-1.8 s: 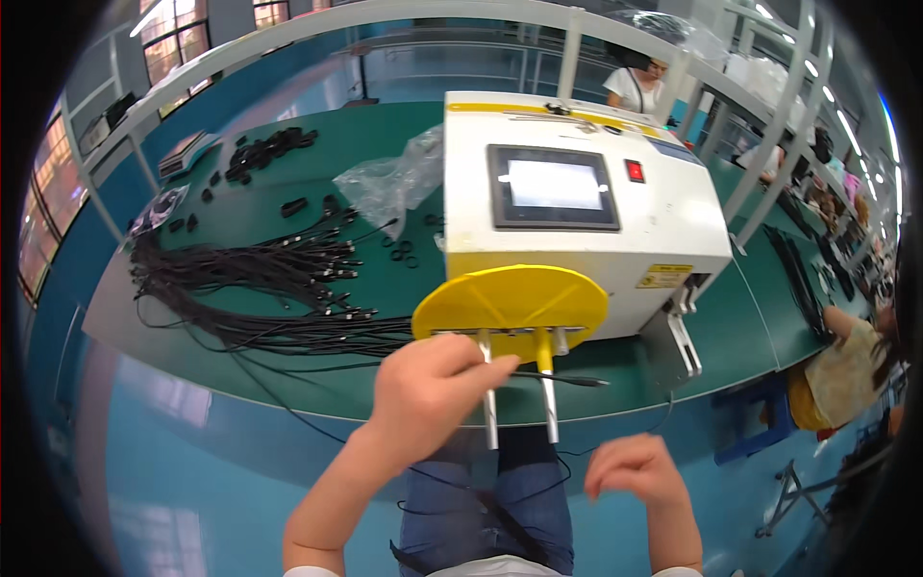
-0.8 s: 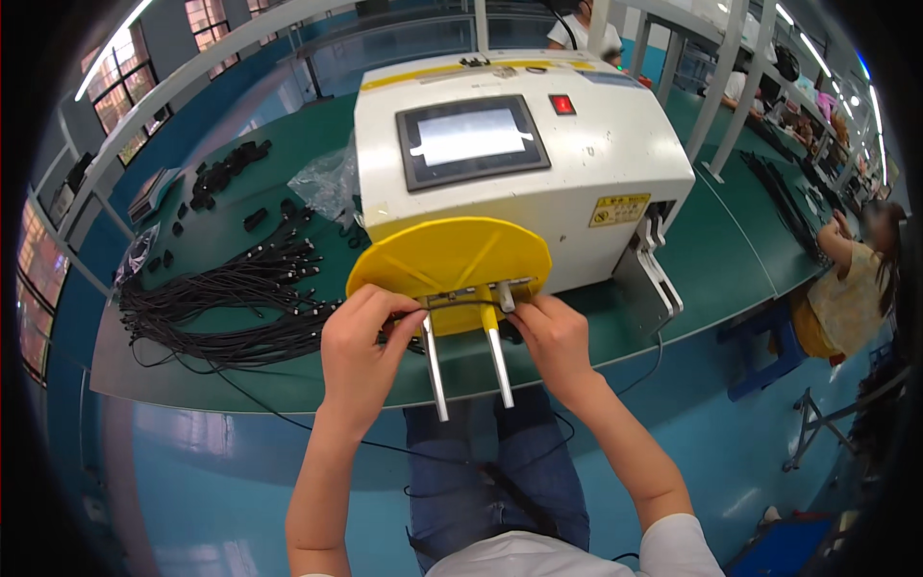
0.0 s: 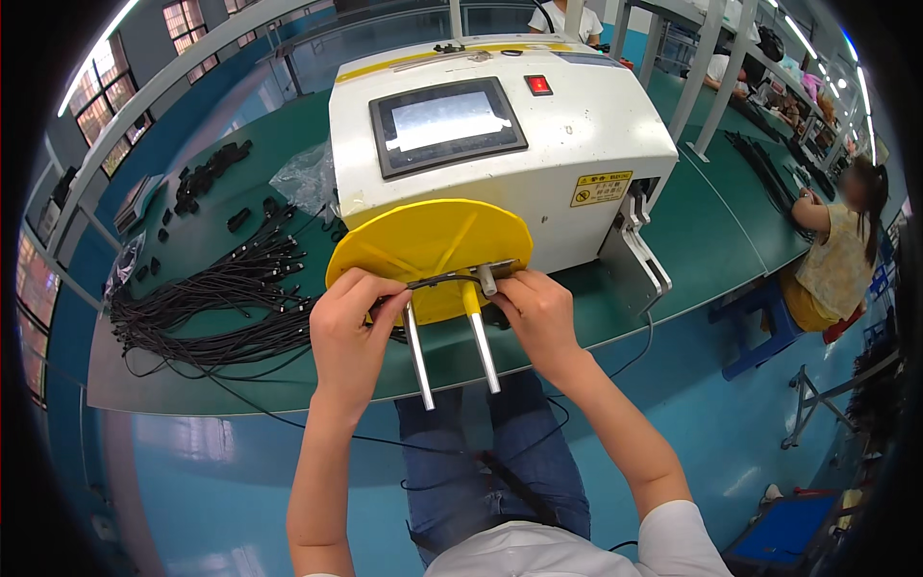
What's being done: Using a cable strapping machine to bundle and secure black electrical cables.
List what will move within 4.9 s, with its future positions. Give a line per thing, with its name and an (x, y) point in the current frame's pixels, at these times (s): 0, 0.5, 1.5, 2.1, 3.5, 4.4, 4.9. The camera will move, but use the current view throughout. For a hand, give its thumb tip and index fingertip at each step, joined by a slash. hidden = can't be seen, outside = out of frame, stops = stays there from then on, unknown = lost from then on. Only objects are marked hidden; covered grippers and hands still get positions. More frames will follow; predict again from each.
black electrical cable: (433, 280) (393, 313) (390, 312) (378, 321) (445, 323) (451, 345) (457, 344)
left hand: (403, 296)/(396, 293) (348, 339)/(346, 329) (340, 340)/(341, 330) (343, 343)/(345, 331) (461, 397)/(475, 363) (451, 394)/(446, 381) (473, 402)/(429, 319)
right hand: (495, 296)/(498, 289) (496, 297)/(501, 291) (496, 295)/(499, 287) (528, 286)/(526, 277) (541, 311)/(534, 297) (480, 368)/(499, 353) (480, 368)/(500, 357)

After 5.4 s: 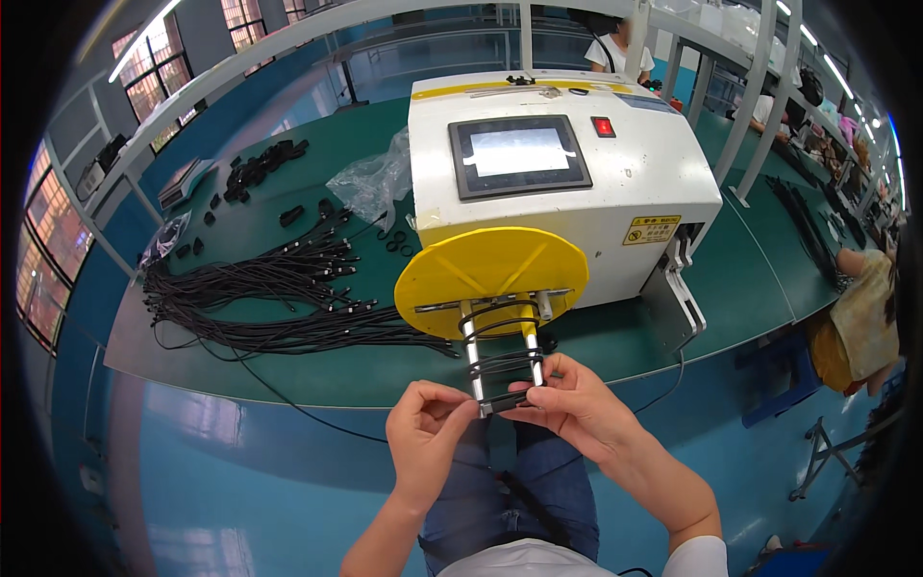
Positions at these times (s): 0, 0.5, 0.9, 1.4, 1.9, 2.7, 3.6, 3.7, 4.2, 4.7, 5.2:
black electrical cable: (502, 362) (505, 358) (527, 343) (517, 343) (516, 349) (514, 378) (522, 458) (503, 452) (514, 439) (511, 454) (508, 452)
left hand: (471, 408)/(456, 395) (501, 437)/(458, 359) (505, 365)/(514, 300) (494, 358)/(500, 300) (495, 368)/(499, 304) (502, 390)/(514, 349) (505, 450)/(510, 423) (534, 480)/(524, 457) (542, 452)/(545, 443) (542, 471)/(539, 459) (534, 472)/(534, 465)
right hand: (529, 391)/(539, 376) (533, 389)/(537, 371) (527, 384)/(531, 369) (533, 328)/(532, 313) (518, 343)/(511, 331) (521, 385)/(517, 372) (524, 464)/(525, 441) (551, 465)/(546, 445) (543, 426)/(535, 418) (524, 456)/(525, 460) (521, 452)/(523, 458)

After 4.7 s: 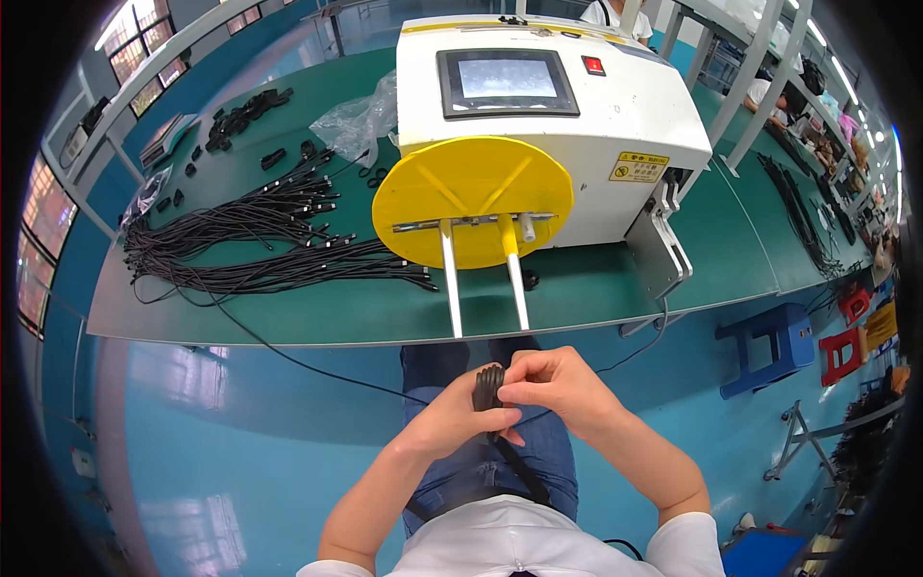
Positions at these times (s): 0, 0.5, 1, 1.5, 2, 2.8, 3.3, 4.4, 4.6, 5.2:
black electrical cable: (489, 389) (485, 386) (483, 368) (489, 367) (496, 360) (555, 304) (541, 299) (509, 340) (503, 336) (523, 342)
small black band: hidden hidden hidden hidden (550, 260) (569, 250) (558, 287) hidden hidden hidden
left hand: (521, 409)/(518, 397) (513, 410)/(513, 403) (499, 377)/(483, 365) (497, 379)/(481, 363) (505, 373)/(487, 359) (548, 323)/(549, 279) (555, 322)/(557, 283) (520, 357)/(512, 330) (521, 352)/(510, 330) (539, 351)/(521, 328)
right hand: (503, 391)/(504, 396) (499, 386)/(501, 394) (553, 307)/(552, 296) (519, 290)/(516, 272) (545, 255)/(546, 255) (575, 244)/(572, 245) (564, 286)/(564, 288) (513, 385)/(495, 353) (531, 377)/(513, 362) (553, 340)/(539, 340)

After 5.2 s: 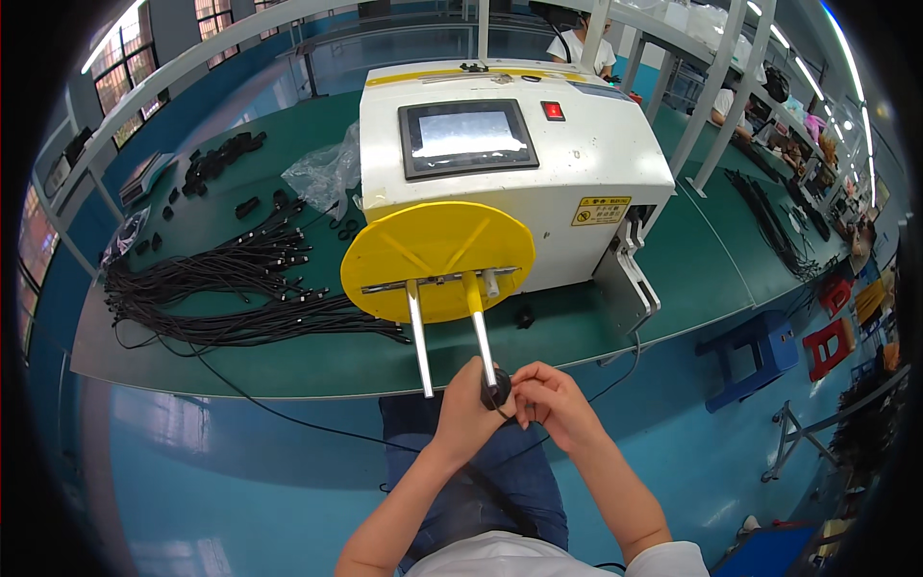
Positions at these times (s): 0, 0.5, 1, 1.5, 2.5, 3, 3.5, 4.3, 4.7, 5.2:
black electrical cable: (496, 388) (508, 395) (509, 393) (519, 410) (510, 395) (510, 410) (512, 394) (499, 417) (496, 420) (491, 416)
left hand: (512, 395)/(493, 374) (523, 407)/(501, 376) (512, 392)/(521, 368) (506, 388)/(514, 386) (506, 395)/(496, 365) (467, 399)/(514, 390) (491, 393)/(490, 361) (486, 399)/(496, 374) (471, 404)/(493, 384) (473, 395)/(485, 371)
right hand: (524, 384)/(511, 385) (516, 391)/(517, 386) (527, 390)/(526, 376) (535, 388)/(522, 371) (541, 386)/(534, 375) (529, 395)/(522, 391) (542, 380)/(539, 376) (516, 426)/(494, 430) (513, 428)/(493, 430) (506, 450)/(489, 447)

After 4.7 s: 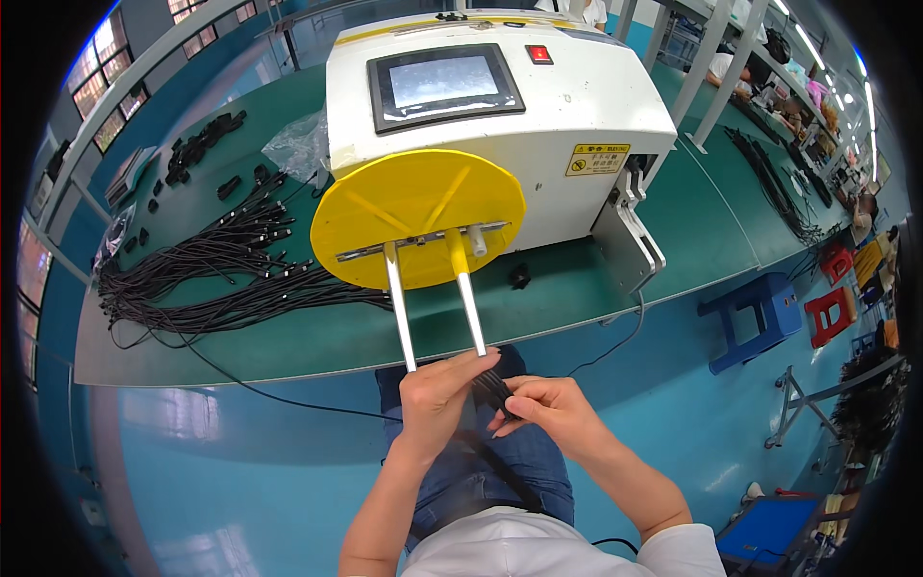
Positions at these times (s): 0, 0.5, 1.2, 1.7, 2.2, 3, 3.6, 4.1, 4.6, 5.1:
left hand: (465, 376)/(487, 353) (467, 366)/(479, 340) (468, 393)/(487, 352) (485, 406)/(505, 370) (474, 388)/(490, 369) (481, 415)/(483, 388) (485, 417)/(484, 393) (471, 386)/(484, 361) (481, 393)/(486, 357) (457, 384)/(468, 357)
right hand: (510, 401)/(490, 404) (505, 425)/(487, 422) (503, 392)/(503, 413) (513, 384)/(515, 410) (509, 381)/(505, 395) (535, 365)/(522, 363) (522, 384)/(507, 357) (519, 387)/(512, 349) (528, 376)/(512, 343) (524, 393)/(521, 366)

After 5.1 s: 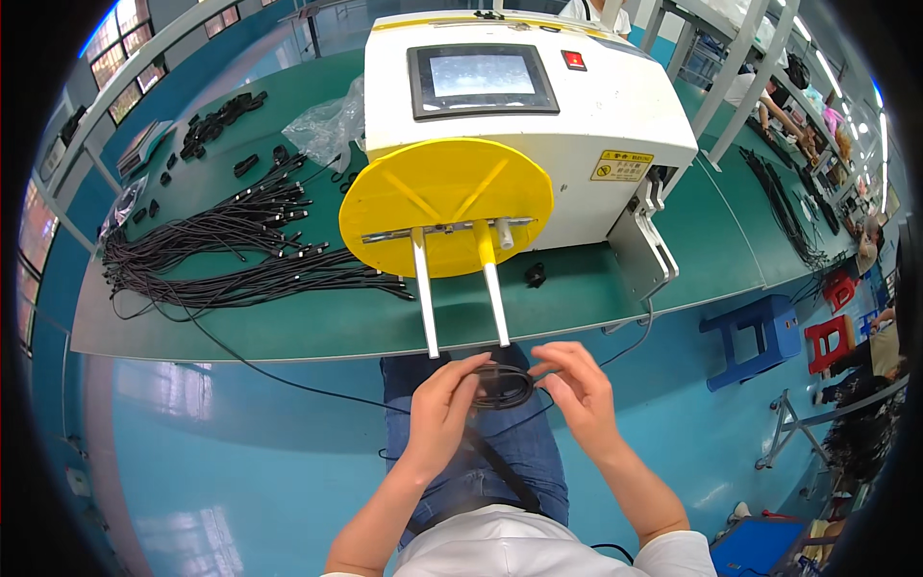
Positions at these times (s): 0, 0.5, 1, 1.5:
black electrical cable: (500, 385) (503, 400) (501, 408) (507, 390)
left hand: (471, 376)/(484, 350) (487, 388)/(494, 372) (501, 402)/(508, 381) (495, 392)/(504, 364)
right hand: (538, 389)/(538, 362) (525, 392)/(530, 384) (524, 413)/(515, 399) (516, 389)/(507, 364)

